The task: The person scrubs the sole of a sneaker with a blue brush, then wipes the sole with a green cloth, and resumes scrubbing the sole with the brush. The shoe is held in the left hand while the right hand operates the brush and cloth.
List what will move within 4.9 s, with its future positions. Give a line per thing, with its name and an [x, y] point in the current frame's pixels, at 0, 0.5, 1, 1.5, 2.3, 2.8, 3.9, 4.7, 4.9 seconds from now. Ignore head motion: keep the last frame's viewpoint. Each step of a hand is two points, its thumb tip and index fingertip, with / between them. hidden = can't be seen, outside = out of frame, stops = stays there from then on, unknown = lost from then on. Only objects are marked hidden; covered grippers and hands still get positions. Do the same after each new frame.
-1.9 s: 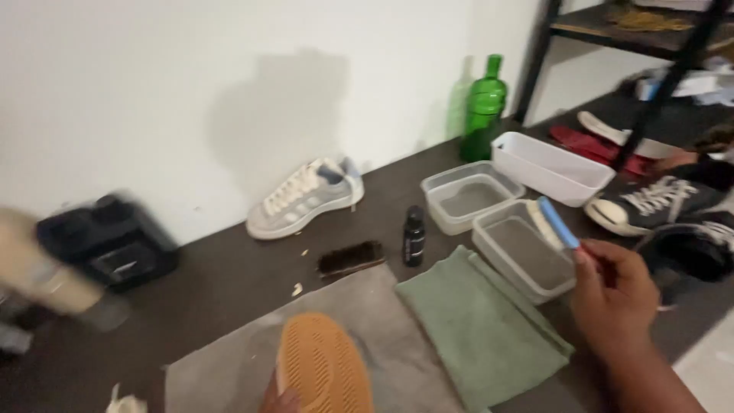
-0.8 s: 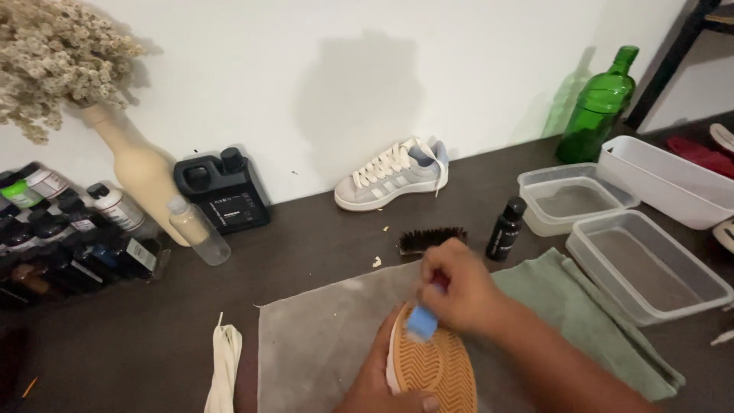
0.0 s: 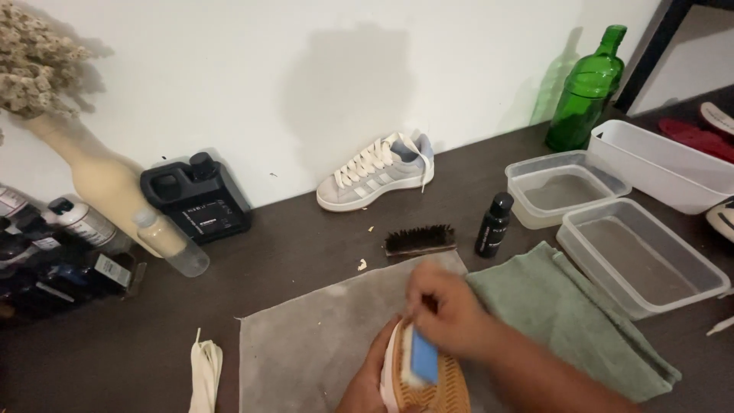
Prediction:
unlaced sneaker with gum sole: [429, 384] [427, 376] [430, 387] [426, 380] [424, 383] [415, 380] [430, 385] [428, 393] [438, 388]
blue scrub brush: [420, 356] [427, 317] [413, 373] [428, 339] [432, 329] [431, 387] [438, 380] [443, 411] [440, 345]
left hand: [425, 409]/[401, 313] [434, 412]/[410, 313] [436, 401]/[407, 313] [432, 389]/[408, 318] [399, 381]/[399, 317] [378, 347]/[401, 324] [400, 350]/[408, 321] [409, 349]/[411, 323] [409, 352]/[409, 320]
right hand: [410, 305]/[417, 315] [430, 279]/[435, 283] [407, 317]/[418, 323] [432, 285]/[436, 298] [426, 285]/[438, 291] [421, 322]/[430, 334] [425, 311]/[438, 333] [420, 343]/[435, 365] [438, 291]/[448, 302]

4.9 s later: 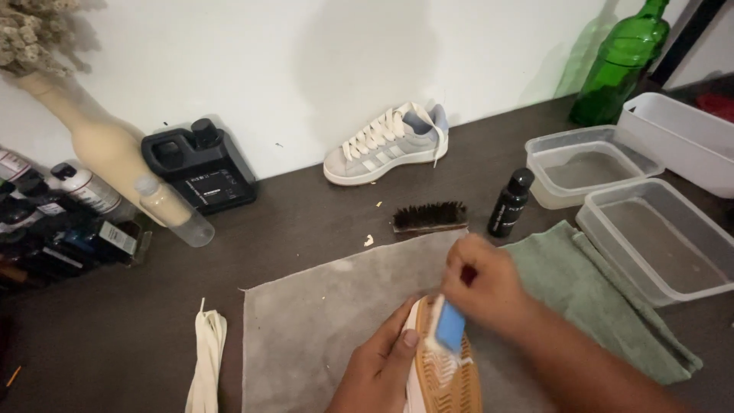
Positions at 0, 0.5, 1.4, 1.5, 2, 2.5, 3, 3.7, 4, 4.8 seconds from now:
unlaced sneaker with gum sole: [443, 367] [440, 366] [442, 373] [441, 365] [439, 366] [447, 376] [439, 370] [435, 373] [435, 373] [429, 373]
blue scrub brush: [447, 325] [441, 366] [433, 360] [442, 297] [439, 307] [416, 346] [443, 301] [440, 337] [431, 363] [447, 381]
left hand: [414, 331]/[416, 298] [410, 325]/[418, 300] [401, 326]/[423, 298] [406, 337]/[418, 298] [433, 389]/[417, 302] [443, 391]/[423, 298] [433, 387]/[416, 302] [425, 384]/[409, 301] [428, 385]/[412, 298] [422, 381]/[408, 298]
right hand: [448, 269]/[457, 281] [431, 293]/[442, 314] [422, 295]/[439, 309] [453, 257]/[458, 266] [450, 265]/[453, 272] [419, 294]/[429, 300] [452, 264]/[459, 271] [439, 281]/[450, 294] [425, 304]/[446, 311] [431, 315]/[450, 326]

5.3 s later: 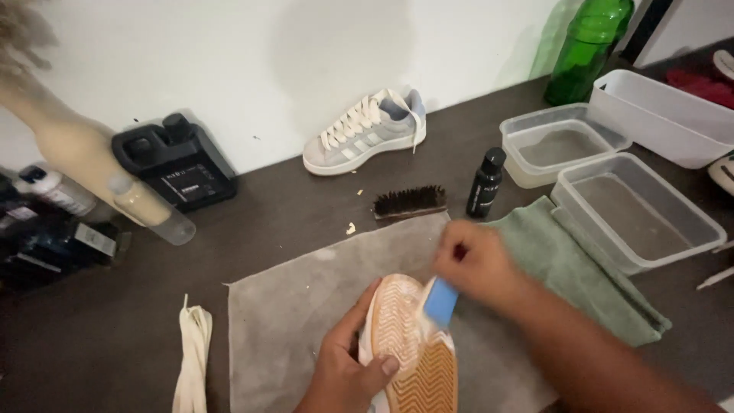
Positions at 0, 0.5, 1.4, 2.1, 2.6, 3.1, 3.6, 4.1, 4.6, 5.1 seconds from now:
blue scrub brush: [438, 302] [436, 305] [413, 356] [446, 299] [440, 360] [446, 393] [446, 366] [448, 319] [446, 385] [448, 395]
left hand: [397, 354]/[380, 284] [395, 349]/[376, 280] [386, 342]/[361, 275] [387, 340]/[364, 275] [387, 344]/[367, 280] [390, 343]/[366, 281] [391, 348]/[368, 281] [394, 346]/[369, 283] [390, 345]/[367, 285] [389, 342]/[363, 283]
right hand: [437, 258]/[447, 264] [442, 256]/[451, 266] [417, 296]/[427, 307] [446, 252]/[459, 261] [418, 290]/[439, 308] [412, 328]/[441, 339] [419, 307]/[434, 318] [437, 261]/[458, 270] [420, 317]/[442, 329] [412, 379]/[439, 375]

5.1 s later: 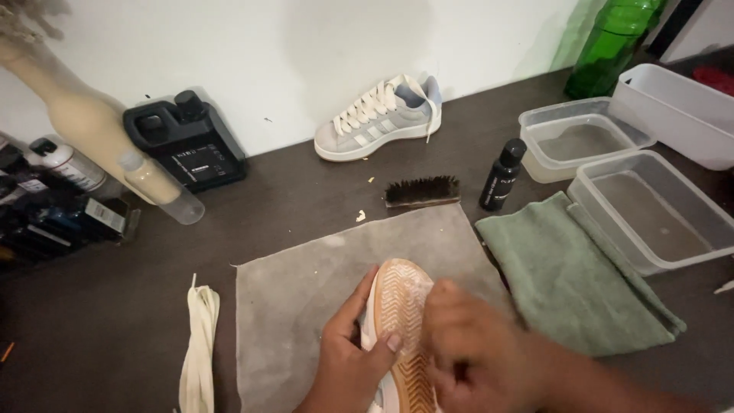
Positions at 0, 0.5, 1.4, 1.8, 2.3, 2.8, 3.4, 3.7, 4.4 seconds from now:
blue scrub brush: [461, 385] [463, 397] [452, 332] [445, 342] [444, 324] [437, 393] [444, 344] [431, 406] [437, 389]
right hand: [426, 367]/[453, 365] [432, 346]/[448, 349] [438, 272]/[455, 286] [433, 282]/[446, 296] [459, 264]/[461, 279] [418, 321]/[436, 342] [434, 284]/[448, 296] [410, 350]/[430, 349] [418, 323]/[440, 338]

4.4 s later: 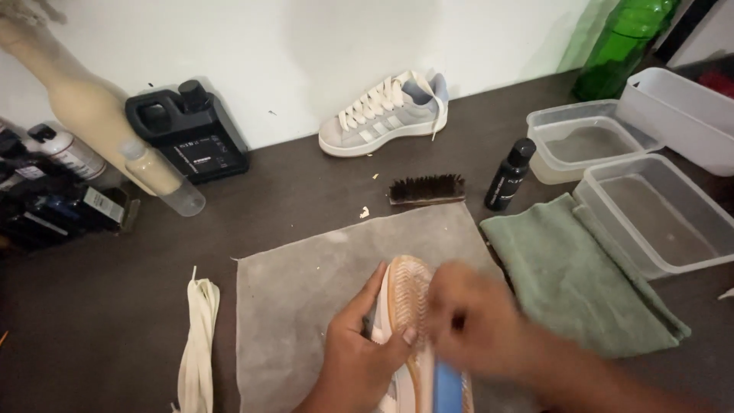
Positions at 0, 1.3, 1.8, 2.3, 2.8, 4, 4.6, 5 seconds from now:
blue scrub brush: [445, 387] [430, 373] [447, 355] [461, 312] [452, 333] [448, 295] [440, 313] [431, 298]
left hand: [411, 328]/[382, 266] [414, 329]/[386, 267] [409, 325]/[379, 265] [403, 326]/[374, 267] [399, 326]/[374, 267] [405, 328]/[381, 266] [411, 338]/[384, 271] [416, 342]/[389, 272]
right hand: [427, 319]/[449, 335] [423, 300]/[447, 312] [439, 281]/[455, 305] [457, 260]/[471, 271] [452, 272]/[466, 288] [459, 244]/[468, 257] [438, 264]/[455, 269] [435, 255]/[451, 259]

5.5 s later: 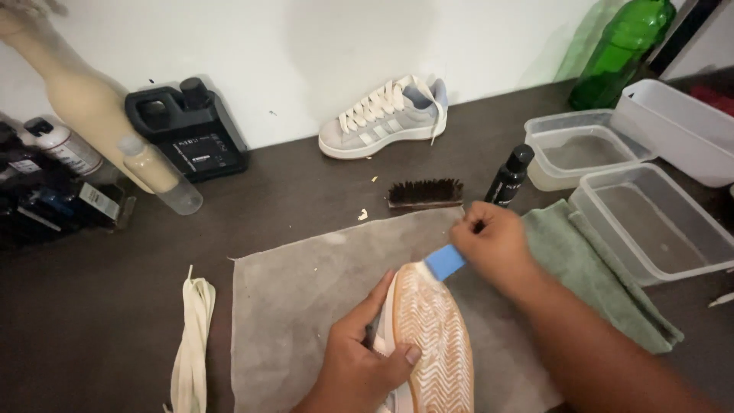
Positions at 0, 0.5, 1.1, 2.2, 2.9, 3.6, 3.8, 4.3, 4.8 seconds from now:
blue scrub brush: [443, 263] [432, 268] [428, 308] [434, 362] [443, 308] [453, 306] [448, 399] [456, 376] [458, 316]
left hand: [416, 344]/[393, 275] [423, 348]/[400, 277] [425, 349]/[398, 274] [393, 307]/[396, 274] [390, 307]/[391, 275] [381, 303]/[382, 272] [379, 303]/[384, 272] [376, 302]/[379, 271] [366, 300]/[369, 269]
right hand: [458, 226]/[471, 239] [449, 229]/[462, 241] [431, 251]/[446, 264] [420, 291]/[441, 303] [451, 257]/[457, 265] [454, 252]/[468, 265] [422, 346]/[445, 353] [438, 309]/[453, 315] [457, 260]/[470, 272]

